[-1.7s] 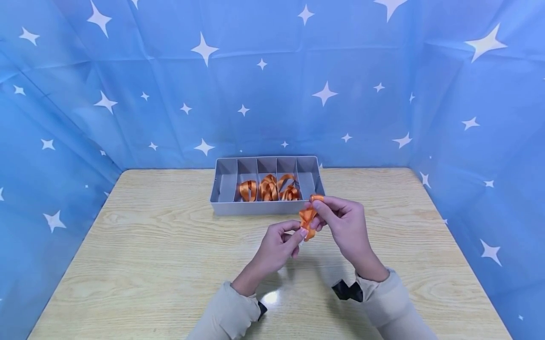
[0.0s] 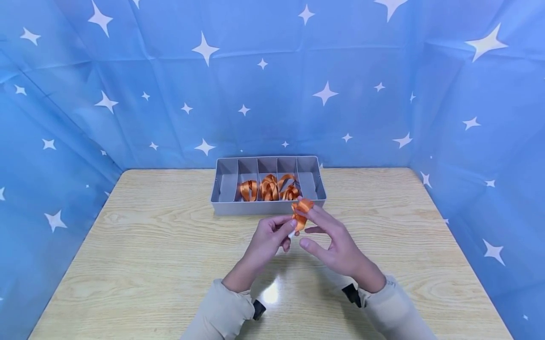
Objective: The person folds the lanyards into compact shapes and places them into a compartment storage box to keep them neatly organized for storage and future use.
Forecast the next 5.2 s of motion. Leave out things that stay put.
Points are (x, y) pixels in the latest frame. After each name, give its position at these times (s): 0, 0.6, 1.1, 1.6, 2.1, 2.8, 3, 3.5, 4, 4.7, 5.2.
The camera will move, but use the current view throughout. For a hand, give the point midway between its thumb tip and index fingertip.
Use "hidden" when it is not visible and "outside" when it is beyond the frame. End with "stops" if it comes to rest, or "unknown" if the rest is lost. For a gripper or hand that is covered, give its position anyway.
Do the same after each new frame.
right hand: (306, 224) (300, 234) (300, 238) (298, 239) (305, 232) (303, 230) (306, 226) (309, 220) (305, 222) (309, 218) (313, 215)

